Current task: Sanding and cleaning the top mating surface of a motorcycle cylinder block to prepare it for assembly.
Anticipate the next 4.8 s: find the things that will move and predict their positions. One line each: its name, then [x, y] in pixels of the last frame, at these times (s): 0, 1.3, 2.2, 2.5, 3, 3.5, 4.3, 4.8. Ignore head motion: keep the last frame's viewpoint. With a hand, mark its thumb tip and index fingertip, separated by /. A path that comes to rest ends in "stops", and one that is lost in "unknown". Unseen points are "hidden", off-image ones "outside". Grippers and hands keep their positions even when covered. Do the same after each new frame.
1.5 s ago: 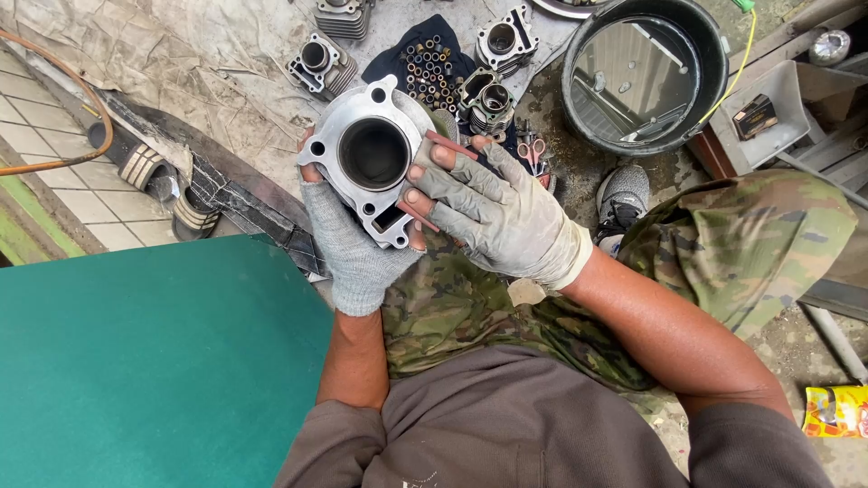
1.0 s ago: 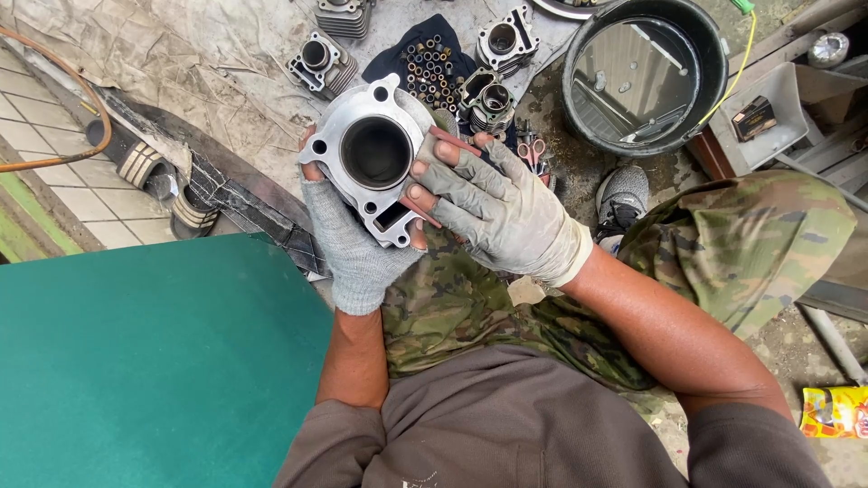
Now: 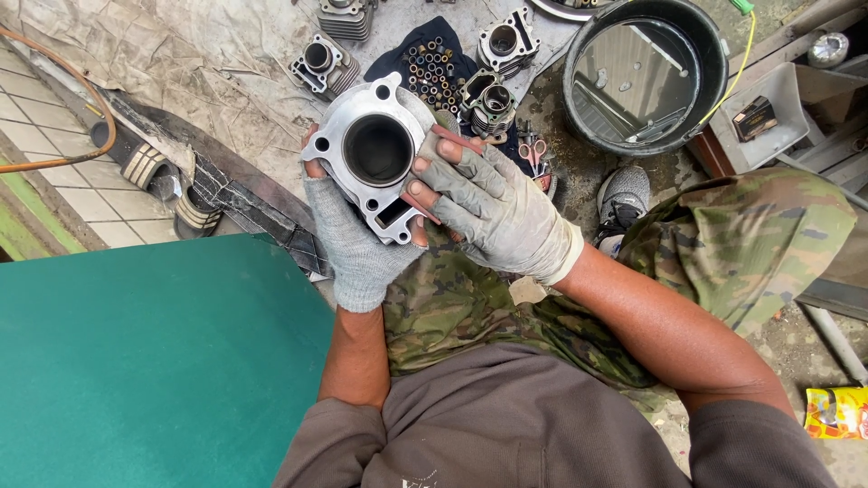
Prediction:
small red-edged sanding block: [439, 174] [428, 195] [456, 162] [461, 160] [438, 183] [478, 131] [438, 192] [440, 187]
left hand: [313, 153]/[397, 127] [311, 159]/[349, 122] [336, 152]/[332, 118] [349, 166]/[338, 121] [319, 152]/[396, 122] [328, 147]/[356, 114] [316, 156]/[329, 118] [320, 150]/[330, 118]
right hand: [440, 215]/[412, 188] [419, 275]/[398, 209] [433, 252]/[427, 172] [424, 251]/[429, 166] [417, 249]/[409, 185] [445, 200]/[448, 112] [413, 265]/[407, 190] [421, 251]/[408, 200]

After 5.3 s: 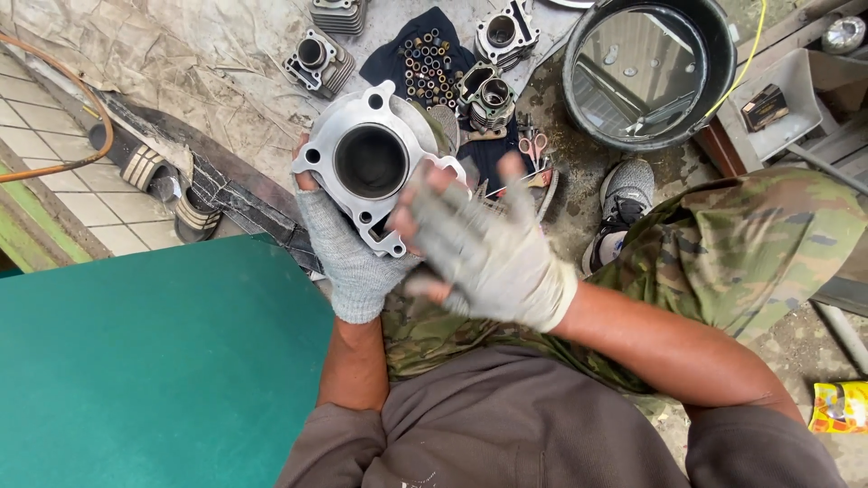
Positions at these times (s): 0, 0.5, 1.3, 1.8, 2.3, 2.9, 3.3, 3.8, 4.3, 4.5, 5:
silver motorcycle cylinder block: [372, 167] [376, 167] [393, 164] [379, 168] [377, 166] [375, 166] [377, 166] [375, 170] stops
small red-edged sanding block: [427, 210] [425, 215] [435, 207] [446, 213] [443, 191] [423, 232] [446, 195] [436, 214] [443, 191] stops
left hand: [304, 172]/[316, 132] [326, 175]/[315, 136] [449, 285]/[316, 148] [391, 210]/[311, 167] [330, 178]/[371, 158] [357, 196]/[318, 158] [304, 166]/[384, 139] [303, 169]/[355, 134] [303, 170]/[386, 142] [302, 168]/[371, 137] [336, 193]/[334, 143]
right hand: [405, 283]/[403, 206] [404, 278]/[401, 222] [413, 262]/[408, 210] [417, 239]/[433, 211] [414, 254]/[405, 201] [409, 260]/[394, 241] [438, 242]/[410, 203] [440, 256]/[403, 224] [443, 234]/[415, 198] [439, 236]/[414, 202] [439, 244]/[412, 210]

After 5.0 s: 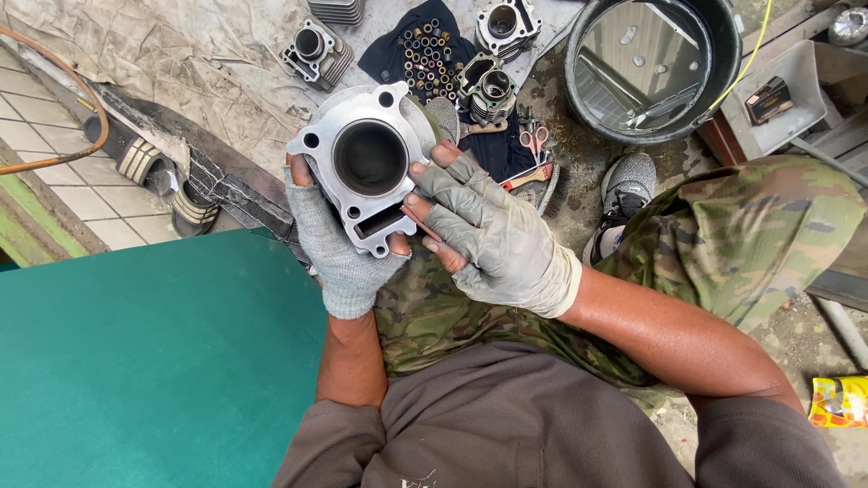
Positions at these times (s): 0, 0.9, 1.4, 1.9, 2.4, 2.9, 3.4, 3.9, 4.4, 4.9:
silver motorcycle cylinder block: [372, 165] [368, 158] [367, 159] [367, 159] [371, 161] [389, 159] [409, 141] [425, 139] [402, 154] [397, 153]
small red-edged sanding block: [438, 188] [438, 181] [436, 183] [435, 184] [441, 183] [471, 152] [484, 129] [493, 143] [467, 149] [458, 157]
left hand: [332, 186]/[330, 134] [296, 154]/[373, 128] [372, 206]/[299, 155] [309, 177]/[320, 135] [413, 238]/[299, 165] [421, 241]/[315, 158] [367, 150]/[387, 121] [461, 216]/[354, 134] [419, 234]/[338, 145] [396, 220]/[315, 130]
right hand: [435, 237]/[408, 202] [438, 226]/[405, 191] [435, 227]/[404, 192] [435, 229]/[404, 193] [448, 222]/[407, 193] [457, 191]/[435, 155] [444, 204]/[452, 113] [439, 227]/[467, 125] [421, 241]/[444, 133] [426, 230]/[435, 143]

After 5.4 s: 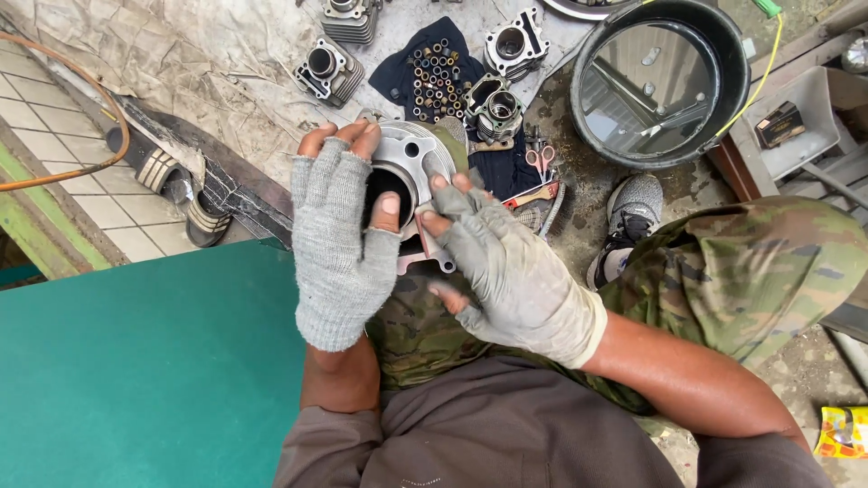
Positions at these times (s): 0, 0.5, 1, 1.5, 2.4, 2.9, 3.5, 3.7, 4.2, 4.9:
silver motorcycle cylinder block: [388, 197] [374, 198] [379, 198] [376, 200] [358, 205] [352, 210] [355, 210] stops
small red-edged sanding block: [449, 217] [426, 162] [442, 161] [438, 167] [392, 133] [396, 139] [425, 203] [385, 124] [364, 122] [429, 216]
left hand: [385, 194]/[374, 131] [344, 191]/[344, 127] [352, 208]/[351, 133] [349, 203]/[347, 133] [341, 216]/[327, 147] [330, 205]/[301, 137] [325, 213]/[296, 139] [338, 215]/[306, 145] [334, 221]/[299, 135] [334, 208]/[295, 135]
right hand: [436, 283]/[428, 212] [390, 291]/[394, 157] [400, 276]/[407, 157] [392, 280]/[397, 155] [368, 254]/[366, 139] [370, 261]/[368, 147] [391, 305]/[391, 192] [366, 245]/[363, 136] [357, 242]/[343, 130] [380, 326]/[396, 213]

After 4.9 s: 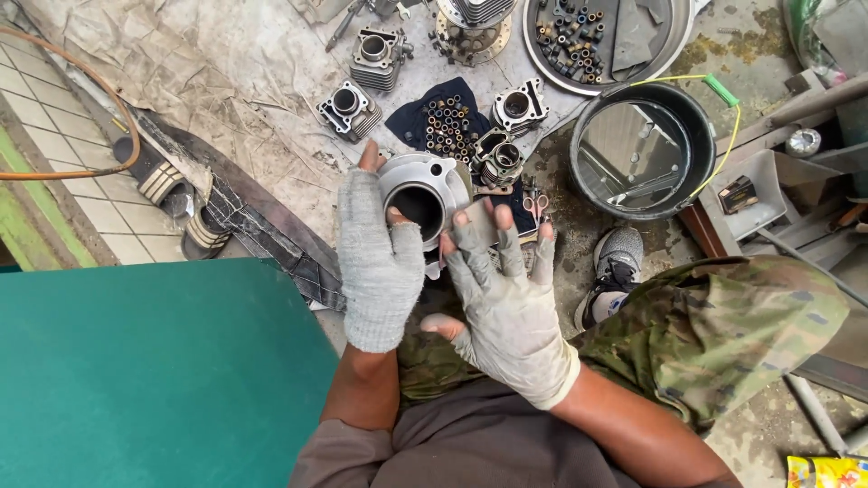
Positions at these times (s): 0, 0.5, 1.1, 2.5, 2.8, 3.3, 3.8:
small red-edged sanding block: [472, 229] [468, 187] [453, 135] [461, 216] [461, 220] [466, 235] [490, 255]
left hand: [391, 214]/[369, 147] [389, 221]/[371, 153] [389, 214]/[373, 152] [384, 203]/[358, 149] [434, 291]/[339, 180] [444, 256]/[346, 201] [440, 251]/[372, 195]
right hand: [417, 328]/[441, 225] [424, 283]/[434, 181] [413, 231]/[433, 132] [433, 278]/[438, 210] [453, 267]/[439, 212] [458, 298]/[441, 237] [493, 281]/[485, 238]

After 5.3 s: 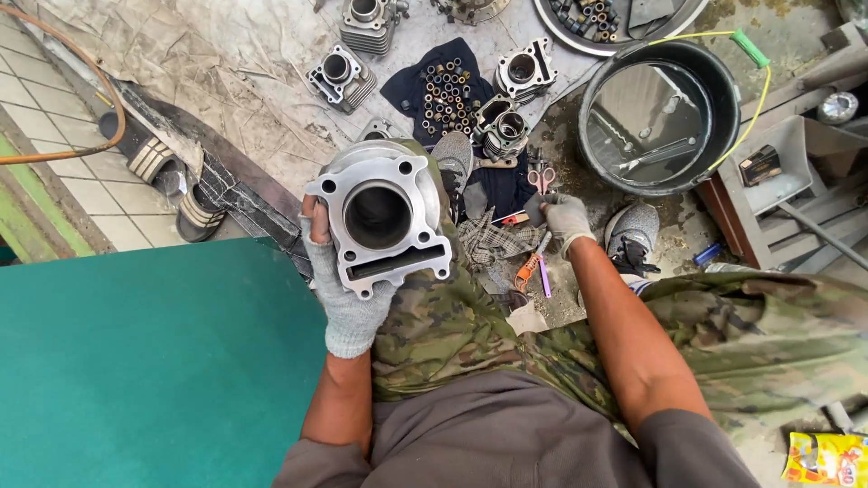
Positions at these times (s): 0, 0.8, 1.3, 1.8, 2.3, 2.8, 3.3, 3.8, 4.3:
silver motorcycle cylinder block: [381, 220] [357, 271] [349, 263] [348, 258] [368, 213] [365, 213] [363, 230] [342, 210] [366, 229]
small red-edged sanding block: [536, 209] [514, 133] [514, 138] [513, 128] [513, 128] [513, 128] [513, 128] hidden hidden
dirty checked rag: [494, 248] [494, 248] [494, 248] [466, 235] [471, 181] [409, 149] [406, 215] [385, 186] [352, 200]
left hand: [351, 236]/[310, 186] [285, 257]/[282, 234] [300, 248]/[285, 218] [272, 299]/[246, 258] [356, 280]/[268, 206] [421, 286]/[287, 192] [408, 266]/[319, 189] [376, 225]/[292, 173] [395, 247]/[287, 187]
right hand: [539, 205]/[535, 202] [515, 126]/[516, 124] [520, 142]/[530, 127] [473, 258]/[478, 240] [485, 158]/[483, 145] [404, 196]/[405, 168] [408, 243]/[409, 225] [384, 200]/[371, 180] [370, 238]/[364, 153]

